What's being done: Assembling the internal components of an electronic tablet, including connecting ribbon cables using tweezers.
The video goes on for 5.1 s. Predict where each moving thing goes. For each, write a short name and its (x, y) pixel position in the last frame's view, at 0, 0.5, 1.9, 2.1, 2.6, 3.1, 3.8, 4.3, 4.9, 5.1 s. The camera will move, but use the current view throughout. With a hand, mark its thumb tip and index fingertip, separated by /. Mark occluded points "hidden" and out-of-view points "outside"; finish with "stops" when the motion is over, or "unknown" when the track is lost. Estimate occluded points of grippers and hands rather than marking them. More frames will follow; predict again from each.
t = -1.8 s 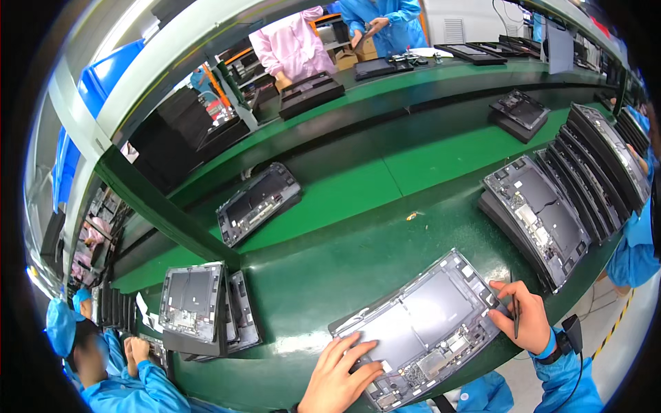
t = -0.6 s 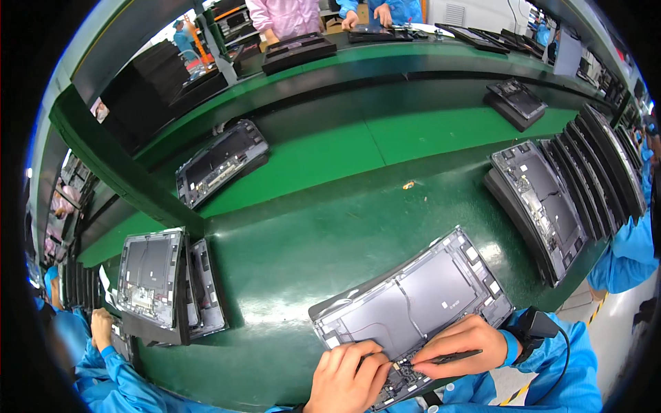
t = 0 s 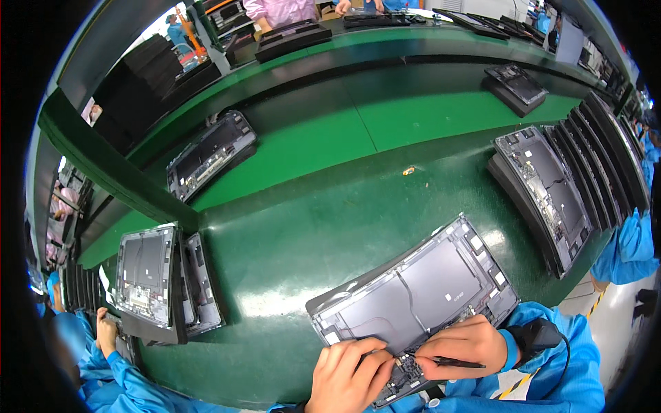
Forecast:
black tweezers: (450, 362) (451, 367) (448, 372) (447, 375) (446, 373) (446, 379) (449, 377) (450, 362) (432, 365) (425, 366)
left hand: (390, 364)/(389, 355) (391, 364)/(390, 355) (387, 367)/(384, 357) (388, 366)/(386, 356) (388, 365)/(386, 355) (389, 364)/(392, 352) (364, 388)/(375, 377) (372, 384)/(384, 364) (361, 390)/(371, 377) (360, 389)/(366, 376)
right hand: (421, 367)/(420, 357) (421, 369)/(421, 358) (419, 371)/(419, 360) (418, 372)/(418, 361) (419, 372)/(418, 361) (417, 376)/(419, 360) (419, 374)/(431, 361) (423, 364)/(430, 356) (406, 376)/(402, 365) (400, 378)/(395, 368)

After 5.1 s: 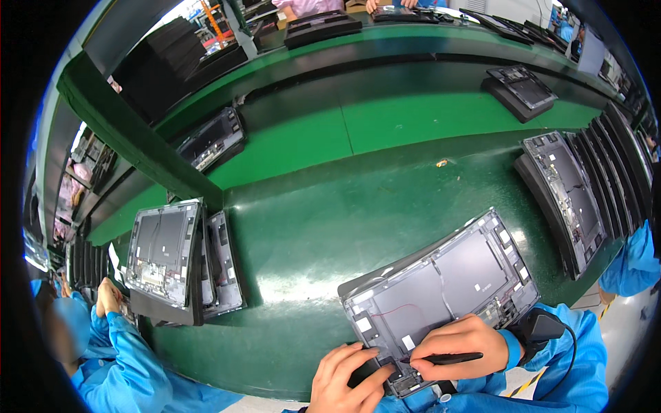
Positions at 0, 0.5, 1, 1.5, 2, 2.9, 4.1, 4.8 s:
black tweezers: (446, 358) (446, 356) (443, 356) (449, 351) (476, 335) (467, 331) (414, 306) (422, 306)
left hand: (376, 380)/(385, 366) (366, 373)/(390, 361) (362, 373)/(387, 362) (367, 373)/(389, 365) (372, 370)/(372, 350) (353, 352)/(352, 331) (344, 336)/(363, 324) (344, 342)/(365, 330)
right hand: (420, 370)/(417, 359) (419, 369)/(416, 358) (417, 368)/(415, 360) (421, 364)/(421, 354) (445, 350)/(445, 343) (437, 347)/(437, 334) (385, 318)/(384, 313) (392, 316)/(394, 311)

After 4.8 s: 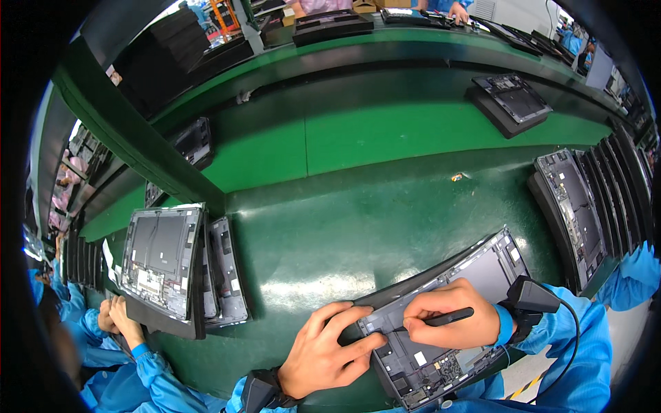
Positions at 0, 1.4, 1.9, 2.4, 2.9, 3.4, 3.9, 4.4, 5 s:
black tweezers: (440, 319) (432, 312) (434, 312) (435, 319) (446, 342) (450, 374) (477, 361) (450, 365) (451, 339)
left hand: (358, 353)/(380, 342) (372, 350)/(379, 336) (373, 352)/(383, 336) (371, 350)/(381, 336) (373, 347)/(380, 334) (371, 347)/(381, 334) (373, 350)/(383, 335) (388, 366)/(403, 346) (391, 366)/(400, 352)
right hand: (410, 330)/(412, 324) (405, 336)/(400, 325) (406, 335)/(401, 326) (406, 337)/(403, 330) (413, 343)/(412, 336) (420, 364)/(412, 352) (434, 363)/(433, 351) (423, 368)/(426, 360) (423, 354)/(417, 345)

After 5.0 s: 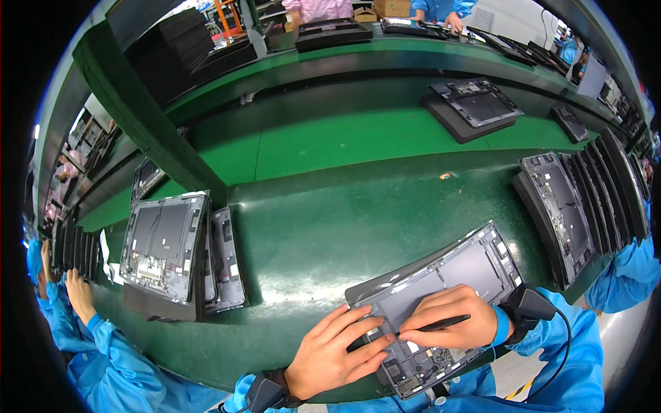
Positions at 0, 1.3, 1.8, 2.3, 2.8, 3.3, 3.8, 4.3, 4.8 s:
black tweezers: (438, 325) (474, 317) (468, 316) (460, 331) (471, 314) (465, 329) (455, 342) (451, 344) (451, 334)
left hand: (380, 355)/(389, 339) (372, 350)/(387, 337) (375, 349)/(388, 335) (380, 356)/(398, 337) (377, 357)/(396, 336) (378, 358)/(400, 340) (385, 366)/(398, 350) stops
right hand: (411, 339)/(405, 330) (467, 320)/(430, 307) (453, 316)/(433, 316) (435, 342)/(431, 337) (446, 329)/(444, 325) (436, 351)/(433, 346) (430, 362)/(427, 356) (427, 364)/(424, 359) (426, 351)/(422, 347)

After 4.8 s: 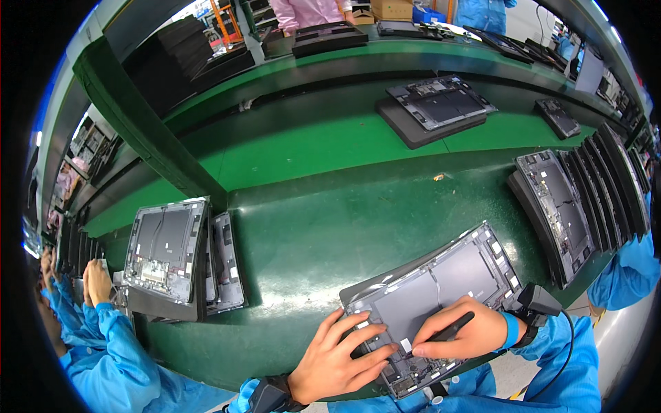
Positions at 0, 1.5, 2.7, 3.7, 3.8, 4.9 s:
black tweezers: (444, 335) (444, 347) (447, 346) (474, 338) (477, 336) (469, 360)
right hand: (419, 352)/(416, 347) (418, 357)/(421, 350) (420, 358)/(420, 350) (439, 352)/(439, 344) (442, 351)/(442, 343) (440, 362)/(434, 352)

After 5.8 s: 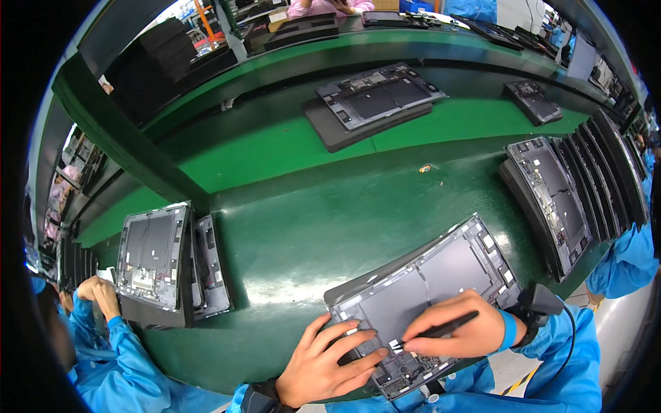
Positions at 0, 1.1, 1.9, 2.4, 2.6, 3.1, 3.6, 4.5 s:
black tweezers: (441, 329) (430, 362) (437, 362) (438, 358) (439, 357) (440, 354) (439, 356) (443, 365)
right hand: (414, 347)/(409, 339) (404, 363)/(395, 352) (405, 364)/(402, 354) (406, 360)/(407, 353) stops

